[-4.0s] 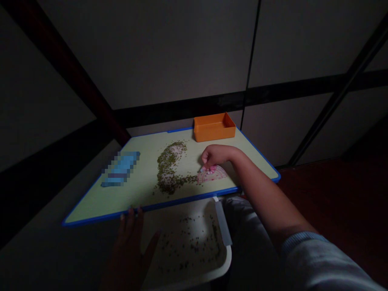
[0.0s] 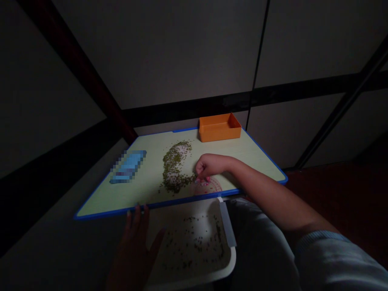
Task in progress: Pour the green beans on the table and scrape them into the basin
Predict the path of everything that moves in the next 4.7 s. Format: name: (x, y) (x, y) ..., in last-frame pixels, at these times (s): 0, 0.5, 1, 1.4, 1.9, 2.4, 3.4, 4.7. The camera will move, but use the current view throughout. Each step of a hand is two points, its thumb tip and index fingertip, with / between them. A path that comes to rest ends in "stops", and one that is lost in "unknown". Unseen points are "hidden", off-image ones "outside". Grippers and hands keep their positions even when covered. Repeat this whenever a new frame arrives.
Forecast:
pink translucent protractor: (206, 187) (215, 167) (212, 166) (209, 168) (220, 169) (221, 171) (218, 172) (217, 171)
right hand: (197, 184)/(204, 182) (208, 162)/(214, 163) (208, 159)/(212, 161) (203, 161)/(210, 162) (213, 165)/(217, 164) stops

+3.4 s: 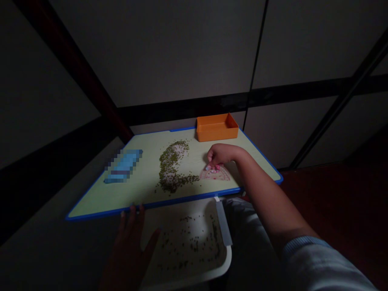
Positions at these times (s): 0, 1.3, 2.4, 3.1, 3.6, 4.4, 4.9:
pink translucent protractor: (215, 173) (213, 172) (209, 172) (212, 163) (208, 164) (209, 172) (218, 172)
right hand: (209, 170)/(213, 169) (209, 167)/(213, 167) (202, 168)/(208, 168) (210, 156)/(213, 155) (204, 157)/(208, 157) (202, 167)/(205, 167) (211, 169)/(215, 168)

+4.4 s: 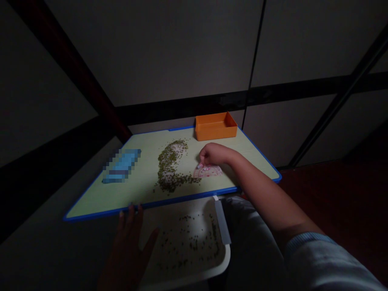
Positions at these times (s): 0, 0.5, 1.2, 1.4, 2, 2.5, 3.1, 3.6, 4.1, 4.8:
pink translucent protractor: (208, 171) (217, 170) (215, 171) (215, 174) (218, 173) (218, 181) (217, 176) (216, 182) stops
right hand: (201, 166)/(204, 166) (209, 168)/(214, 167) (210, 167)/(213, 168) (208, 170)/(212, 171) (210, 174)/(215, 171) (210, 182)/(215, 176) (210, 177)/(216, 172) (209, 184)/(215, 178) (207, 181)/(214, 176) (207, 181)/(213, 175)

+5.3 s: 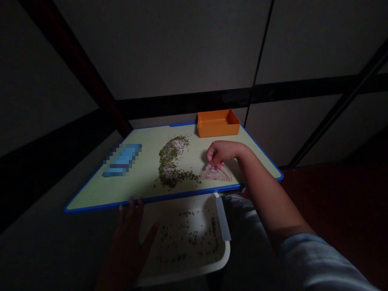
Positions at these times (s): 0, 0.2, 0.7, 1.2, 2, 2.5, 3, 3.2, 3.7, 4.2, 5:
pink translucent protractor: (216, 173) (216, 175) (214, 180) (215, 177) (217, 169) (209, 169) (213, 176) (213, 175) (216, 172) (213, 172) (214, 158)
right hand: (207, 172)/(214, 168) (208, 176)/(214, 171) (208, 181)/(212, 176) (207, 178)/(212, 175) (211, 164)/(218, 163) (204, 164)/(210, 164) (205, 176)/(212, 173) (207, 175)/(213, 171) (211, 170)/(216, 167) (208, 168)/(213, 168) (213, 152)/(214, 150)

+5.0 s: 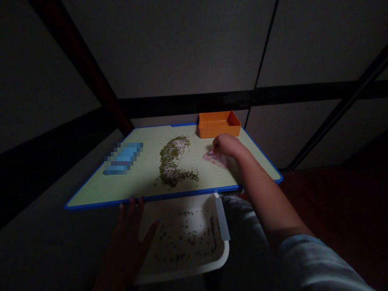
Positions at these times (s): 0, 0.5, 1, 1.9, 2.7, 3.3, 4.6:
pink translucent protractor: (215, 158) (200, 159) (207, 167) (216, 173) (219, 179) stops
right hand: (214, 152)/(215, 151) (198, 153)/(202, 155) (200, 162)/(203, 163) (212, 168)/(213, 170) (210, 178)/(216, 175) stops

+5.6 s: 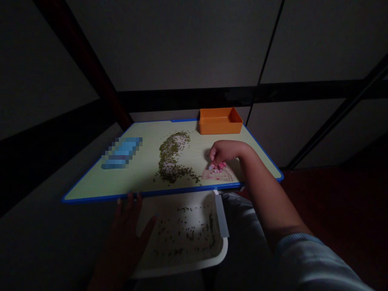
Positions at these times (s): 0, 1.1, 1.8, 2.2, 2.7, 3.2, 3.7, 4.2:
pink translucent protractor: (218, 172) (218, 158) (209, 161) (207, 166) (217, 169) (216, 166) (219, 163) (220, 164)
right hand: (212, 173)/(217, 168) (219, 150)/(218, 152) (205, 154)/(208, 156) (201, 160)/(204, 163) (209, 166)/(214, 166) (212, 162)/(215, 164) (215, 155)/(220, 158) (217, 158)/(220, 160)

